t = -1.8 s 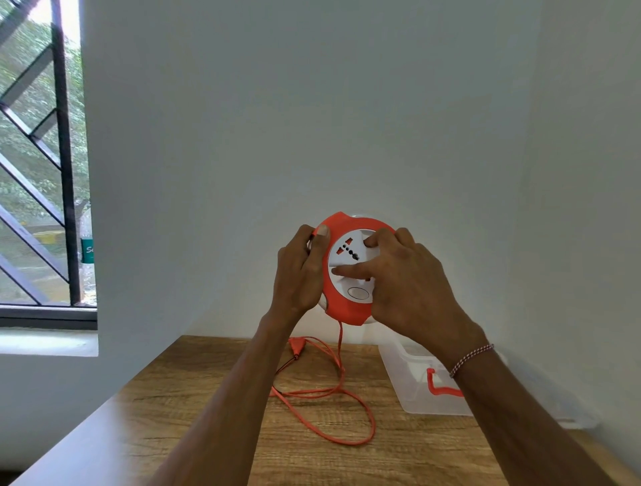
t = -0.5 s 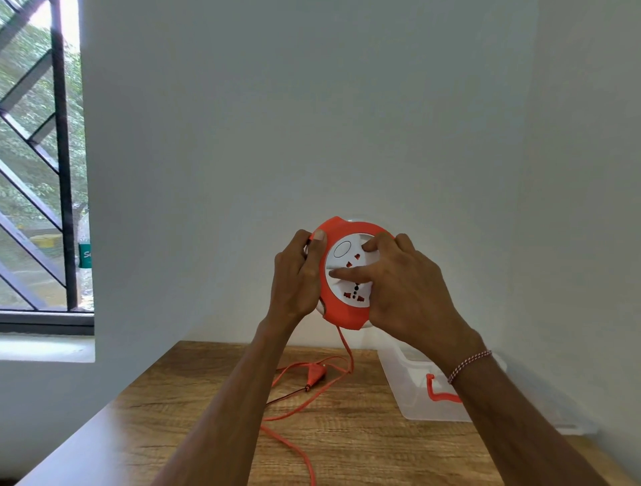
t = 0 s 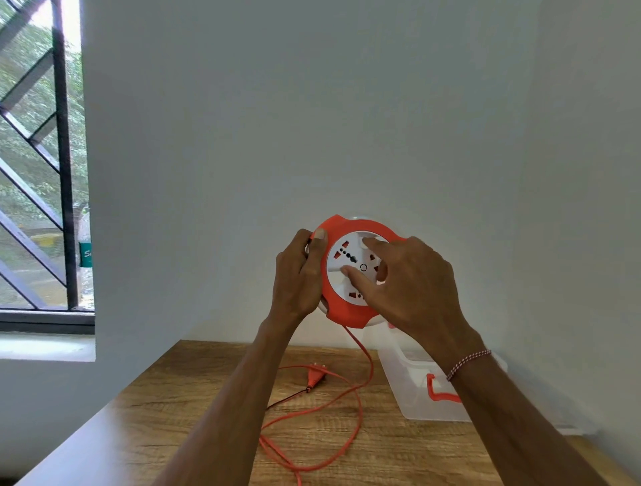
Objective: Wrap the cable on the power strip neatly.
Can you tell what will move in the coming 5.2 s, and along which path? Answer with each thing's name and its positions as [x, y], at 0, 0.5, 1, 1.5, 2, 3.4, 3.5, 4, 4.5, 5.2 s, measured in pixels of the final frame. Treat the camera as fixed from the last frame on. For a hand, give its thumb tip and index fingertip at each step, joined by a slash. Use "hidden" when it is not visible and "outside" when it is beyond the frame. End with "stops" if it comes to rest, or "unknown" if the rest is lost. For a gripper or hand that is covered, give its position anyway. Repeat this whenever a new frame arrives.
right hand: [345, 269]/[367, 237] [355, 309]/[336, 268] [340, 272]/[364, 240] [359, 301]/[341, 272] [348, 297]/[346, 253] [342, 282]/[358, 241] [339, 271]/[365, 238] [366, 297]/[348, 276] [353, 289]/[350, 247] [361, 306]/[342, 274]

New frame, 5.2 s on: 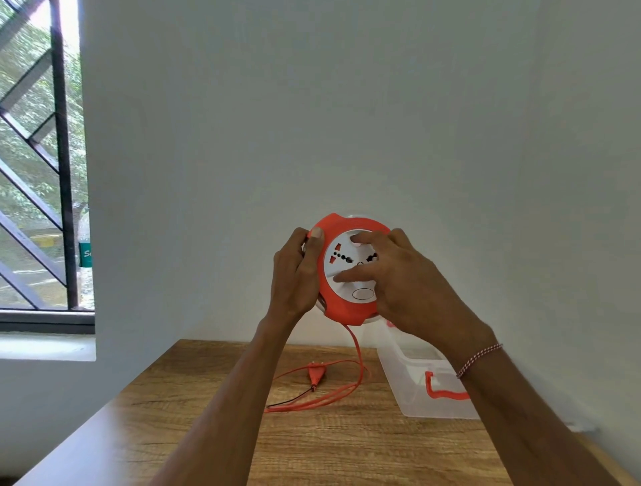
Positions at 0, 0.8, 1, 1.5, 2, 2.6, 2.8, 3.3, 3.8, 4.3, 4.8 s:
right hand: [360, 304]/[341, 272] [338, 282]/[355, 241] [354, 288]/[352, 268] [354, 309]/[341, 267] [345, 275]/[362, 242] [347, 300]/[342, 255] [336, 275]/[361, 237] [356, 289]/[350, 267] [354, 298]/[347, 255] [340, 275]/[356, 242] [360, 310]/[342, 274]

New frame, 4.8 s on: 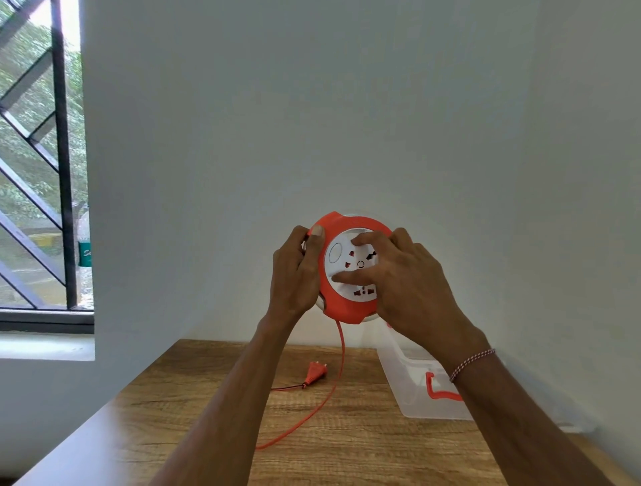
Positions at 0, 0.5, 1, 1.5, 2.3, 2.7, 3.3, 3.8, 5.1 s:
right hand: [361, 311]/[343, 275] [338, 275]/[365, 239] [358, 304]/[343, 271] [340, 275]/[361, 233] [352, 306]/[340, 268] [342, 283]/[360, 241] [359, 312]/[342, 278] [348, 290]/[356, 245] [342, 272]/[370, 235]

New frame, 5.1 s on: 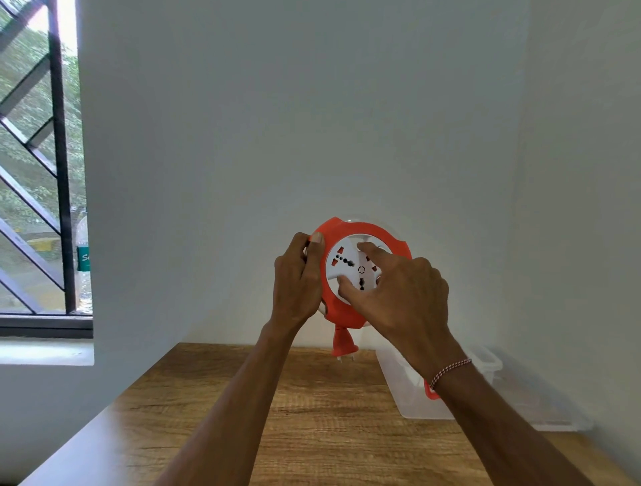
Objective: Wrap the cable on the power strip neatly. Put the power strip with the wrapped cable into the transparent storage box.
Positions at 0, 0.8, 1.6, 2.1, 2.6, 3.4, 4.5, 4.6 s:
orange and white power strip reel: [359, 273] [370, 272] [448, 289] [411, 297] [372, 306] [334, 404] stops
transparent storage box with red latches: [421, 385] [421, 385] [445, 384] [373, 406] [348, 422] [352, 426] stops
transparent box lid: [532, 398] [532, 398] [532, 398] [532, 398] [532, 398] [532, 398] [520, 388] [520, 386]
left hand: [316, 237]/[320, 242] [317, 240]/[327, 246] [405, 351]/[395, 365] [318, 347]/[330, 343] [310, 341]/[310, 338] [287, 341]/[300, 347] [478, 386]/[454, 340] [486, 390]/[462, 342]
right hand: [338, 273]/[366, 236] [380, 259]/[383, 257] [450, 264]/[452, 270] [413, 273]/[417, 279] [382, 274]/[383, 278] [336, 375]/[343, 375] [487, 414]/[504, 420] [490, 411]/[499, 415]

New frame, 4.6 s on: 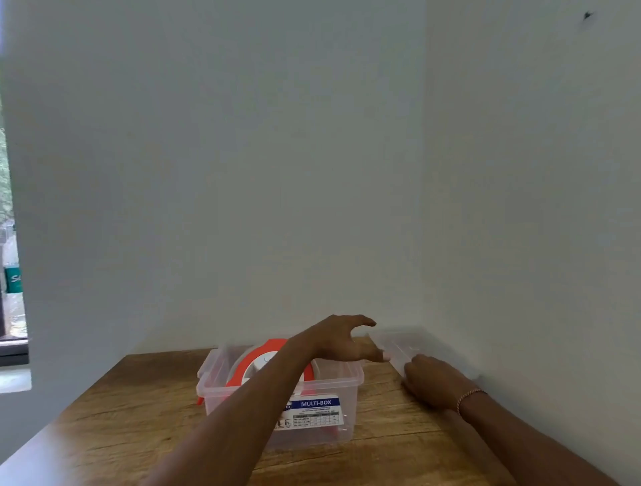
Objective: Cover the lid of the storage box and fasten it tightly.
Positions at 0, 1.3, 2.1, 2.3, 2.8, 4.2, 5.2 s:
transparent box lid: [421, 351] [292, 286] [275, 348] [277, 351] [278, 360] stops
left hand: [387, 354]/[376, 322] [237, 237]/[233, 270] [231, 315]/[239, 332] [234, 323]/[239, 340] [226, 351]/[232, 355] [227, 369]/[223, 361] [224, 356]/[226, 354]
right hand: [402, 375]/[411, 378] [363, 242]/[360, 250] [331, 318]/[343, 311] [332, 321]/[342, 315] [334, 332]/[340, 327] [337, 354]/[342, 344] [344, 345]/[334, 351]

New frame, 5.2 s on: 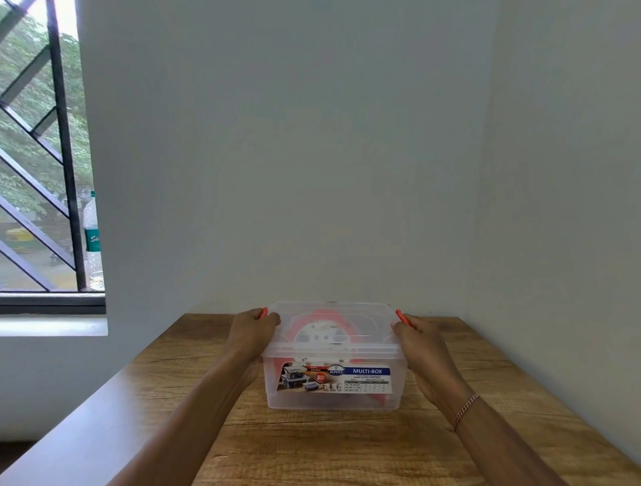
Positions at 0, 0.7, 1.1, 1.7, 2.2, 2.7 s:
transparent storage box with red latches: [335, 373] [371, 355] [413, 330] [439, 319] stops
transparent box lid: [334, 327] [367, 314] [409, 298] [435, 288] [437, 287] [448, 287]
left hand: [279, 320]/[282, 318] [350, 350]/[323, 304] [398, 325]/[373, 293] [428, 313]/[406, 288] [433, 311]/[410, 289] [398, 291]/[369, 252]
right hand: [395, 320]/[385, 324] [391, 346]/[399, 312] [431, 322]/[437, 297] [457, 311]/[463, 287] [460, 310]/[466, 286] [399, 303]/[401, 262]

